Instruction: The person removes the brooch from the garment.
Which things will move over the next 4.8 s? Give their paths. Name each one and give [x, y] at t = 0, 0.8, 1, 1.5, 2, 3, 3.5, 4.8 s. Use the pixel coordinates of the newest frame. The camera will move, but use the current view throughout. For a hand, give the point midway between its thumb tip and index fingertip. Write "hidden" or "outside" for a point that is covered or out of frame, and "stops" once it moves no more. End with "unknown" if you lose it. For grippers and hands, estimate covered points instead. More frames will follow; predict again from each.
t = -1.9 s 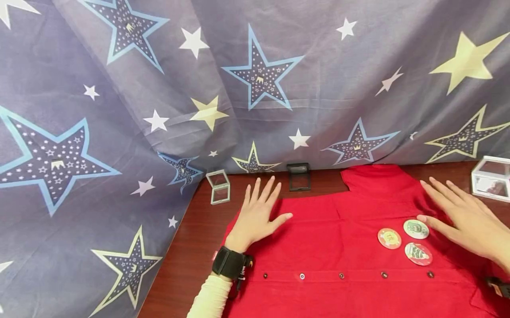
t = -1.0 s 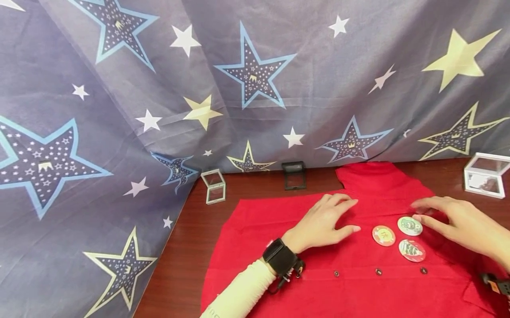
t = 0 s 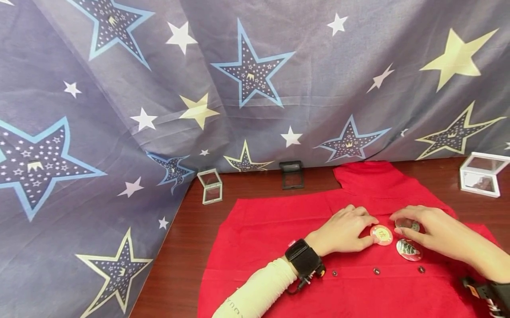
round orange and yellow brooch: [382, 235] [381, 235] [381, 235] [382, 236] [384, 236] [383, 235] [383, 236] [386, 246]
left hand: [366, 231] [362, 232] [361, 233] [361, 231] [360, 231] [363, 235] [363, 237] [366, 246]
right hand: [382, 226] [375, 232] [375, 233] [378, 232] [380, 232] [378, 235] [379, 239] [381, 249]

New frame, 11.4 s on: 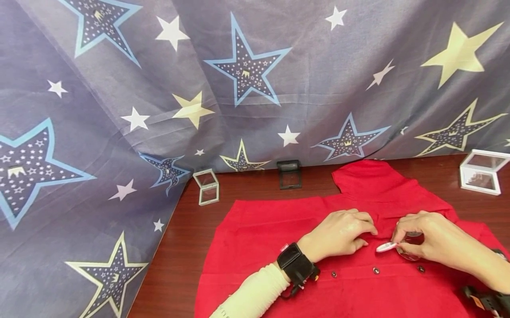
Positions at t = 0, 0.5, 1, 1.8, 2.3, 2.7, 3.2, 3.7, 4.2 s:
round orange and yellow brooch: [386, 247] [382, 244] [375, 241] [357, 236] [348, 238] [341, 239] [335, 236] [336, 238] [338, 240]
left hand: [359, 237] [360, 244] [355, 244] [336, 238] [327, 238] [319, 238] [312, 235] [313, 236] [315, 238]
right hand: [384, 246] [381, 244] [373, 244] [357, 239] [348, 243] [342, 241] [340, 236] stops

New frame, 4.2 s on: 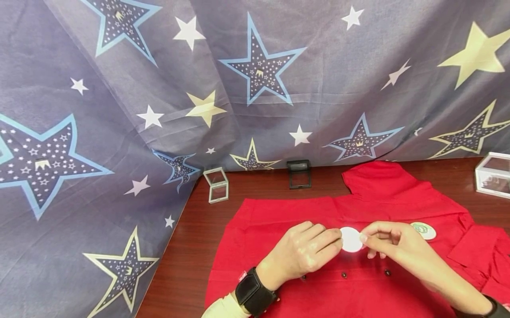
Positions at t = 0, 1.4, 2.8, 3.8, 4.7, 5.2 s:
round orange and yellow brooch: [351, 239] [351, 247] [345, 246] [333, 228] [336, 233] [338, 235]
left hand: [327, 237] [327, 241] [324, 245] [314, 229] [315, 232] [317, 233]
right hand: [349, 238] [350, 241] [337, 237] [334, 230] stops

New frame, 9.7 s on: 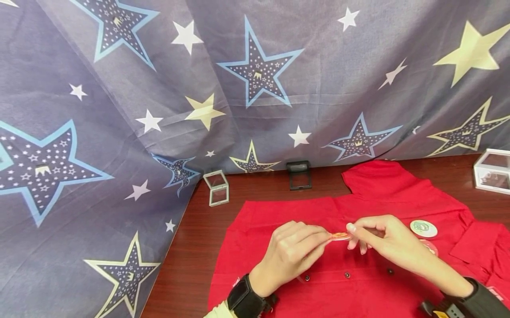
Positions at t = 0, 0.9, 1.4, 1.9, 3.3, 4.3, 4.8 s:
round orange and yellow brooch: [339, 237] [344, 242] [345, 244] [343, 248] [339, 254] [333, 231] [336, 233]
right hand: [339, 234] [339, 237] [339, 236] [338, 240] [335, 247] [331, 242] [336, 240]

